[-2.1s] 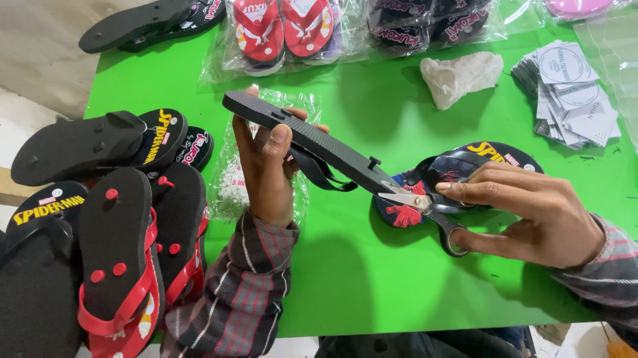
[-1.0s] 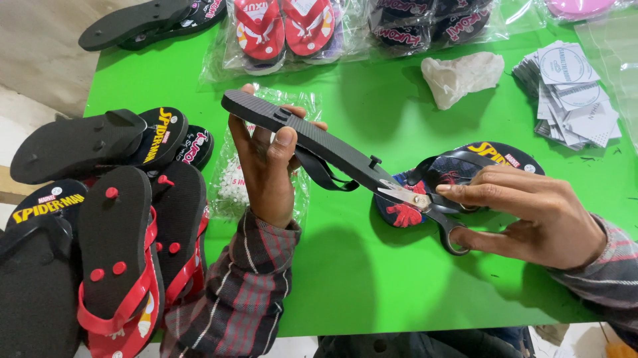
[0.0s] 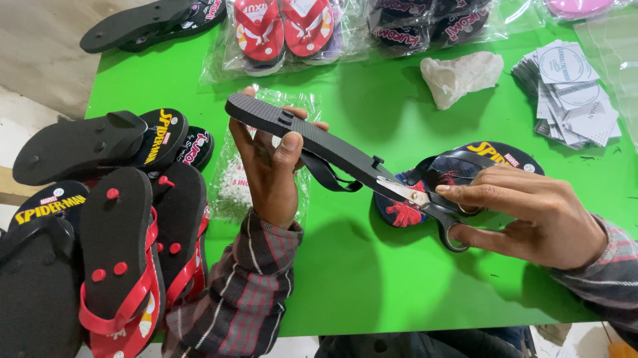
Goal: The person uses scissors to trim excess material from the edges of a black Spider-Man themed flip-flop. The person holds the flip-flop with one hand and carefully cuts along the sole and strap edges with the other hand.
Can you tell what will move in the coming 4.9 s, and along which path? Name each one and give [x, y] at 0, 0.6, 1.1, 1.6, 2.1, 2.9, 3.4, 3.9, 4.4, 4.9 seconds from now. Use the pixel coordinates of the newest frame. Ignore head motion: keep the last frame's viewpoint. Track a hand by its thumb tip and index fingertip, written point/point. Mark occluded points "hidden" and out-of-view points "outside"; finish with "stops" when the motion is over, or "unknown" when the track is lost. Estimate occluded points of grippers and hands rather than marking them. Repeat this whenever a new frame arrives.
black Spider-Man flip-flop: [321, 145] [320, 141] [319, 139] [325, 146] [324, 148] [327, 150] [327, 150] [332, 151] [334, 149] [341, 158]
black-handled scissors: [427, 202] [426, 198] [428, 202] [430, 196] [427, 201] [427, 202] [425, 201] [425, 202] [426, 195] [433, 184]
left hand: [292, 133]/[255, 94] [296, 135]/[252, 98] [293, 134]/[250, 101] [304, 142]/[256, 99] [302, 143]/[255, 98] [309, 148]/[260, 101] [315, 150]/[262, 100] [324, 152]/[271, 102] [325, 151]/[272, 102] [339, 153]/[279, 104]
right hand: [454, 238]/[444, 191] [452, 235]/[441, 186] [454, 237]/[443, 186] [457, 234]/[445, 180] [455, 234]/[443, 189] [455, 233]/[442, 192] [449, 238]/[440, 191] [452, 240]/[439, 187] [450, 229]/[440, 184] [452, 218]/[450, 174]

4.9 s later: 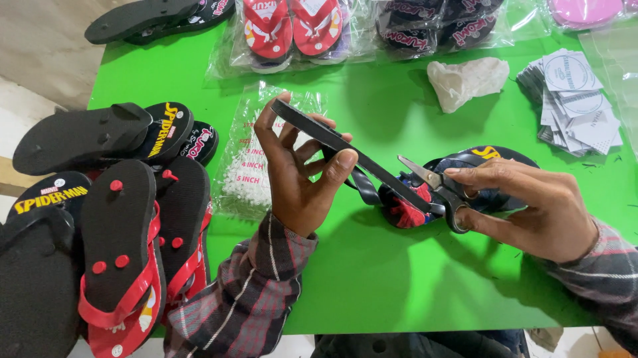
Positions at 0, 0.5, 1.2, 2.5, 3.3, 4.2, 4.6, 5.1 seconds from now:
black Spider-Man flip-flop: [351, 157] [397, 197] [391, 204] [353, 178] [387, 210] [375, 199] [356, 163] [375, 184]
black-handled scissors: [440, 186] [436, 192] [438, 199] [462, 194] [472, 183] [471, 201] [491, 163] [482, 174]
left hand: [350, 152]/[290, 101] [390, 180]/[345, 137] [379, 180]/[340, 138] [363, 180]/[343, 168] [402, 246]/[397, 184] [389, 216]/[398, 182] [369, 169]/[376, 148] [371, 188]/[374, 163]
right hand: [457, 220]/[457, 177] [454, 230]/[449, 183] [459, 239]/[448, 188] [472, 248]/[468, 181] [477, 229]/[464, 178] [454, 220]/[457, 180] [501, 191]/[493, 134] [484, 212]/[491, 148]

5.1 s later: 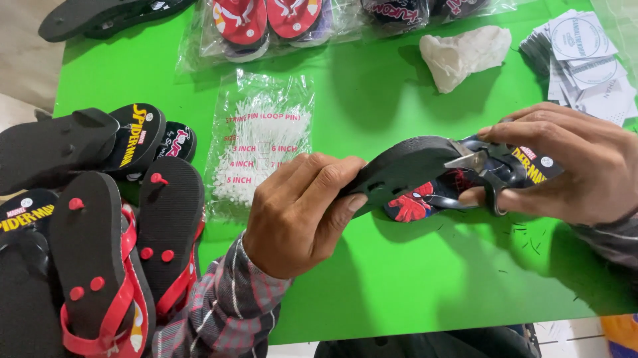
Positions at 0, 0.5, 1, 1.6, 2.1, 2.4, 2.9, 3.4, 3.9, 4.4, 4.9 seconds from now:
black Spider-Man flip-flop: [364, 189] [360, 193] [359, 195] [358, 192] [361, 146] [366, 121] [382, 120] stops
black-handled scissors: [484, 163] [476, 170] [474, 179] [479, 165] [513, 136] [514, 101] [501, 117] stops
left hand: [359, 195]/[361, 164] [353, 189]/[357, 166] [354, 189]/[359, 168] [357, 186]/[359, 167] [393, 135]/[396, 129] [389, 107]/[410, 100] [421, 117]/[408, 115] [413, 131]/[408, 112] stops
right hand: [488, 205]/[494, 134] [484, 200]/[483, 145] [474, 215]/[479, 155] [488, 189]/[491, 149] [501, 172]/[514, 118] [519, 131]/[514, 79] [513, 140]/[507, 84] [515, 134]/[508, 85] [527, 131]/[521, 93] [512, 132]/[519, 87] [531, 121]/[525, 87]

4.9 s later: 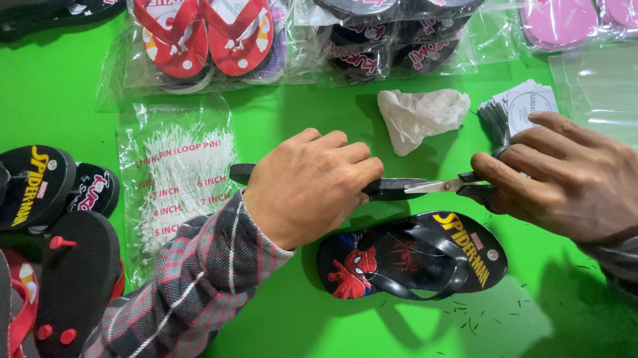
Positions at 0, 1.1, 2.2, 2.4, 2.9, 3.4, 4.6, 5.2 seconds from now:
black Spider-Man flip-flop: [329, 183] [329, 182] [327, 167] [325, 162] [324, 167] [306, 239] [316, 214] [315, 216]
black-handled scissors: [458, 185] [454, 183] [465, 158] [480, 155] [461, 177] [440, 236] [447, 232] [448, 232]
left hand: [364, 195]/[360, 182] [362, 185]/[358, 182] [338, 153]/[350, 147] [324, 191]/[360, 117] [336, 207]/[338, 134] [325, 241]/[344, 219] [347, 216]/[358, 204] [348, 218]/[360, 209]
right hand: [481, 192]/[477, 160] [480, 189]/[477, 157] [456, 192]/[459, 145] [482, 191]/[476, 146] [487, 219]/[464, 170] [461, 269]/[444, 216] [489, 267]/[448, 220] [484, 268]/[445, 219]

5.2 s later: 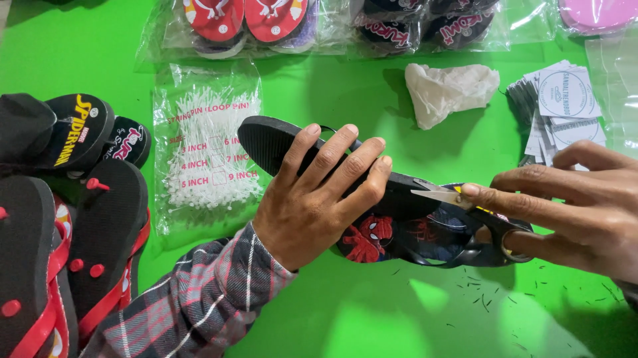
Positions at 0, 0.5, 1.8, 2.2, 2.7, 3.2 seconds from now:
black Spider-Man flip-flop: [339, 171] [339, 171] [330, 182] [336, 177] [329, 186] [330, 182]
black-handled scissors: [469, 202] [469, 202] [469, 215] [461, 220] stops
left hand: [371, 174]/[384, 167] [373, 175]/[385, 169] [326, 204]/[355, 171] [330, 185]/[358, 172] [327, 192]/[356, 183] [323, 188]/[357, 183]
right hand: [503, 240]/[466, 187] [518, 234]/[473, 187] [501, 254]/[472, 202] [489, 256]/[464, 203] [494, 263]/[466, 209] [495, 256]/[465, 208]

